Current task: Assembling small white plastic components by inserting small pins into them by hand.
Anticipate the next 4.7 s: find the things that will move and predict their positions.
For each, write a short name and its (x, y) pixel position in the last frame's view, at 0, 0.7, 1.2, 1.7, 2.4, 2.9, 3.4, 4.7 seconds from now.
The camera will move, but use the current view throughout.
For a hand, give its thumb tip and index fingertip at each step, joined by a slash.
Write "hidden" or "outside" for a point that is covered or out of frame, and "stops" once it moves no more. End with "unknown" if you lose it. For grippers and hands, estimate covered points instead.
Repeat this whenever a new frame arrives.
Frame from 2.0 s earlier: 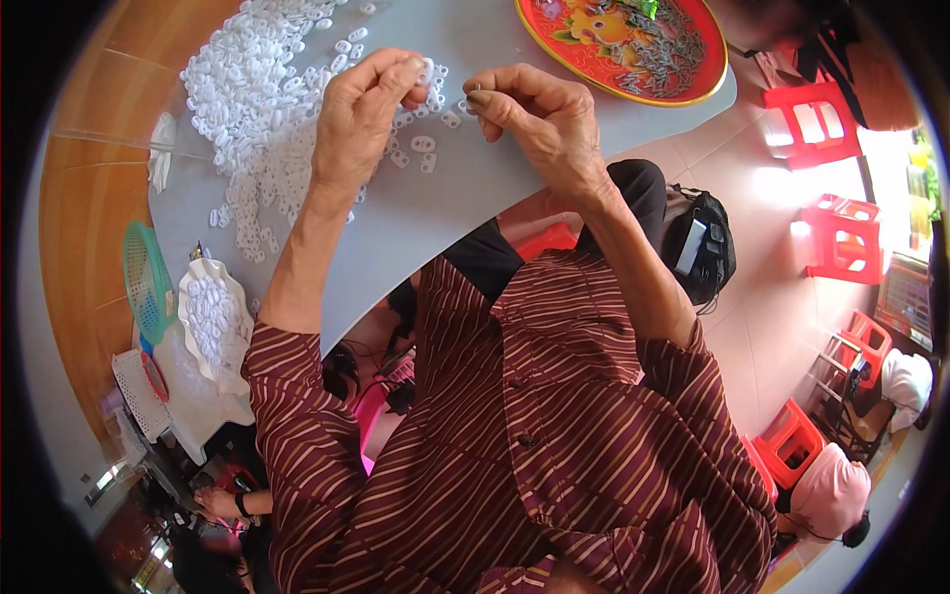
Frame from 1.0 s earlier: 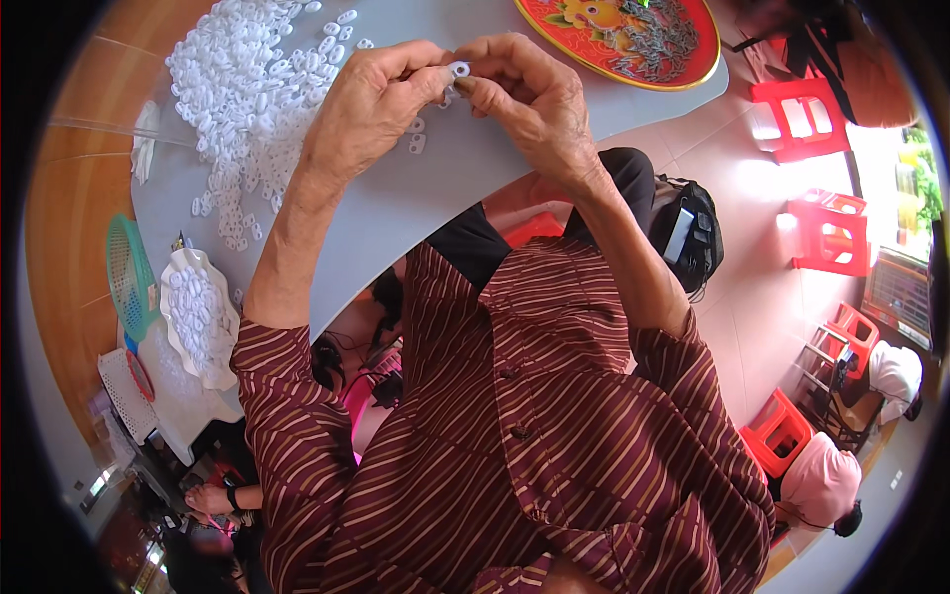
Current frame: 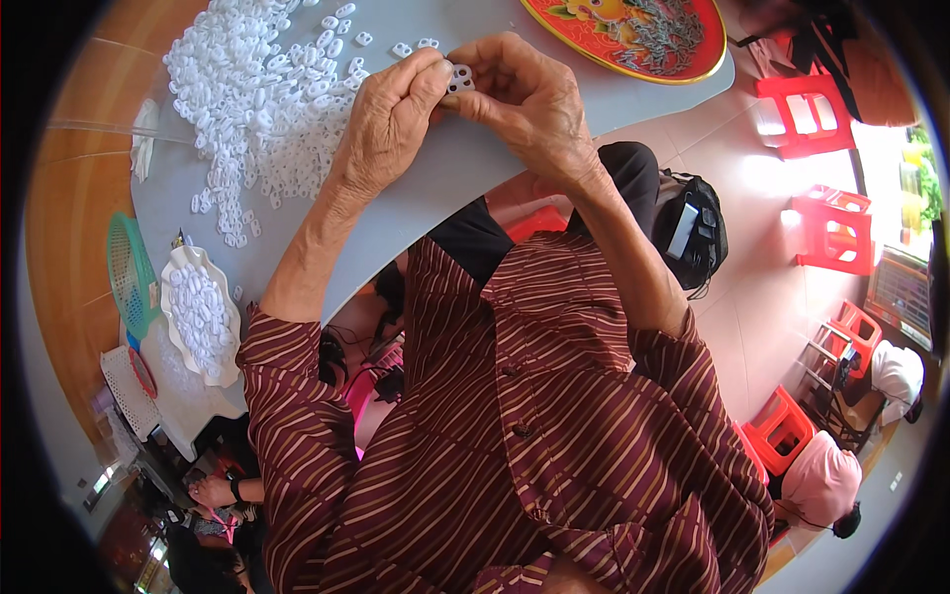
white plastic component: (460, 79) (471, 86) (459, 15) hidden hidden hidden hidden hidden
white plastic component: hidden hidden hidden hidden hidden (385, 52) hidden (417, 44)
left hand: (445, 64)/(445, 72) (451, 73)/(454, 94) (445, 71)/(447, 86) (468, 76)/(469, 99) (487, 92)/(483, 96) (485, 96)/(479, 100) (484, 94)/(479, 102) (416, 61)/(420, 54)
right hand: (446, 102)/(458, 65) (455, 103)/(470, 81) (473, 3)/outside outside (422, 8)/(416, 7) (391, 41)/(392, 42) (398, 48)/(391, 41) (440, 54)/(437, 49)

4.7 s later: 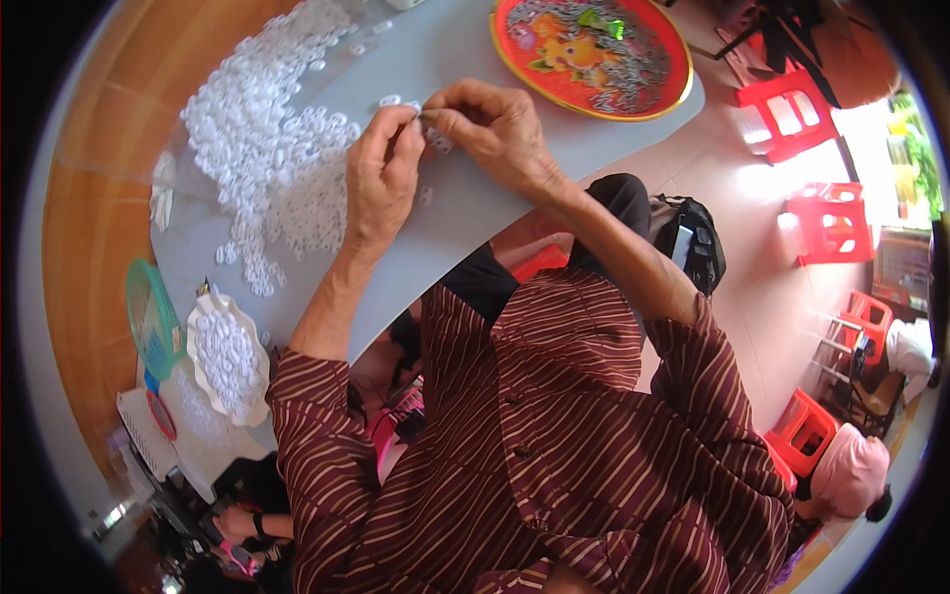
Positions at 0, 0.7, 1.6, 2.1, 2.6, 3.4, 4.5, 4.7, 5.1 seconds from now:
white plastic component: (414, 110) (435, 132) (440, 138) (441, 140) (448, 143) (452, 143) (459, 141) stops
small metal pins: hidden hidden hidden (581, 71) (470, 125) (460, 137) (463, 131) stops
left hand: (415, 126)/(417, 119) (426, 135)/(433, 135) (432, 141)/(437, 139) (433, 142)/(437, 141) (436, 140)/(439, 144) (446, 147)/(444, 149) (457, 145)/(457, 144) (451, 140)/(451, 135) (454, 143)/(452, 138)
right hand: (435, 118)/(431, 112) (586, 55)/(581, 48) (605, 58)/(591, 47) (593, 66)/(593, 53) (484, 128)/(474, 119) (469, 133)/(461, 112) (466, 132)/(473, 134) (465, 119)/(468, 129) (463, 124)/(465, 132)

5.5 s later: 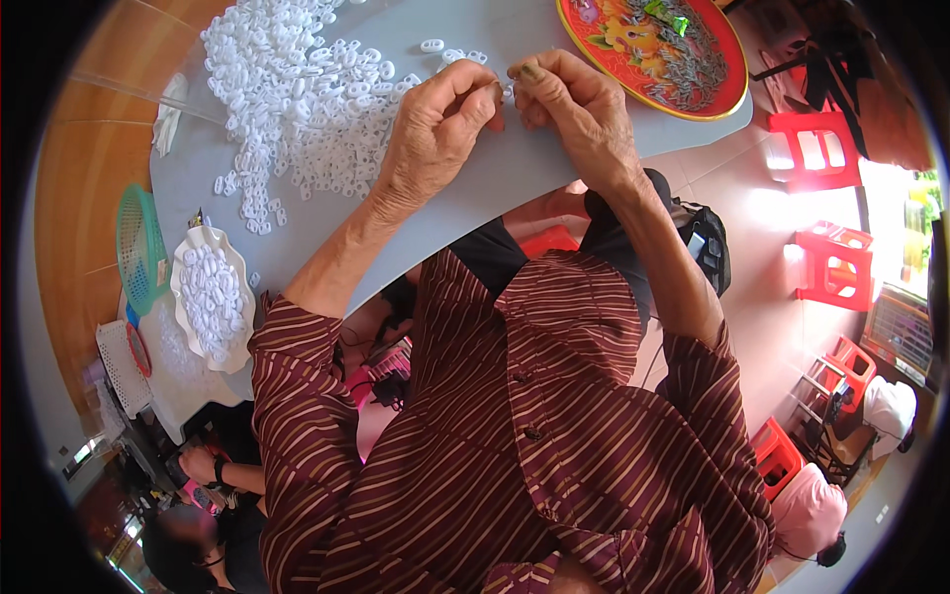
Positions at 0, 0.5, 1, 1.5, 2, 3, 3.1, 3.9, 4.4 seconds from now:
white plastic component: (503, 92) (503, 95) (501, 91) (499, 87) (498, 83) (490, 65) (483, 64) hidden hidden
small metal pins: (514, 71) (501, 84) (505, 88) (503, 82) (515, 81) (523, 80) (523, 86) (521, 82) (502, 89)
left hand: (495, 93)/(493, 89) (498, 101)/(499, 98) (428, 43)/(431, 32) (446, 69)/(440, 61) (485, 83)/(494, 86) (486, 79)/(488, 63) (477, 73)/(472, 67) (192, 226)/(182, 238) (311, 122)/(306, 124)
right hand: (520, 73)/(513, 88) (510, 85)/(508, 94) (517, 89)/(514, 94) (513, 93)/(510, 93) (524, 83)/(514, 81) (538, 80)/(527, 83) (530, 86)/(523, 90) (528, 82)/(521, 86) (519, 88)/(512, 89)

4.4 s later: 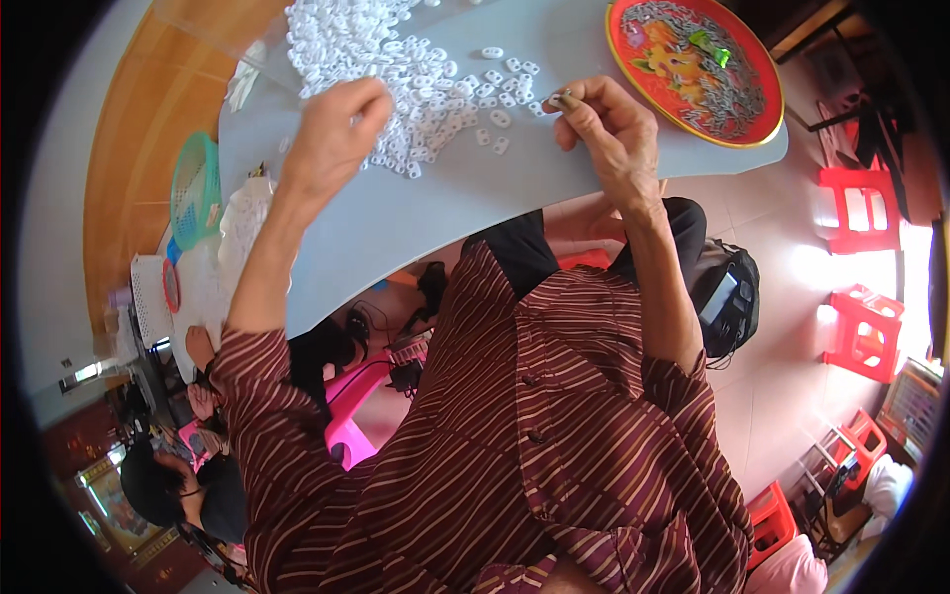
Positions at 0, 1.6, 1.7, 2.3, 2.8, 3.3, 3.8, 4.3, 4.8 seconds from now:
white plastic component: hidden (543, 67) (543, 67) (559, 87) (553, 68) (557, 78) (559, 84) (553, 98) (555, 107)
small metal pins: (554, 99) (556, 92) (557, 92) (571, 85) (561, 91) (563, 93) hidden hidden hidden
left hand: (377, 104)/(372, 105) (533, 63)/(542, 86) (533, 64)/(541, 88) (555, 83)/(540, 102) (542, 60)/(548, 91) (547, 70)/(544, 102) (549, 80)/(539, 95) (541, 83)/(534, 94) (540, 94)/(528, 104)
right hand: (569, 100)/(563, 101) (566, 101)/(558, 98) (566, 101)/(559, 98) (579, 92)/(573, 88) (567, 96)/(567, 85) (572, 100)/(572, 84) (563, 100)/(569, 75) (545, 117)/(558, 81) (545, 120)/(558, 99)

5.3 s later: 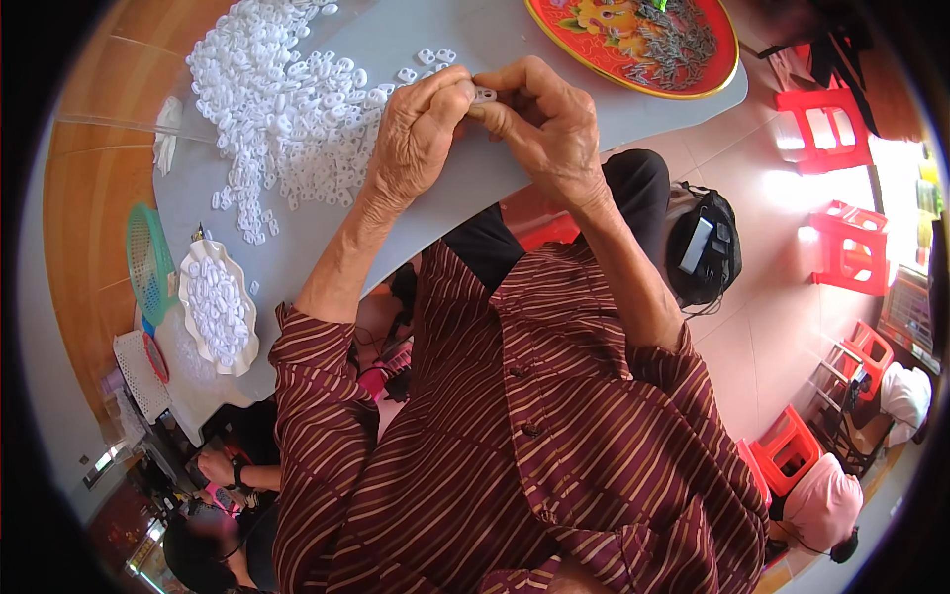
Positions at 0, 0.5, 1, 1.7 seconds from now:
white plastic component: (484, 95) (482, 93) outside hidden
left hand: (465, 85)/(465, 91) (466, 101)/(468, 113) (488, 119)/(485, 128) (502, 132)/(497, 133)
right hand: (470, 112)/(485, 90) (494, 83)/(488, 76) outside (408, 33)/(399, 32)

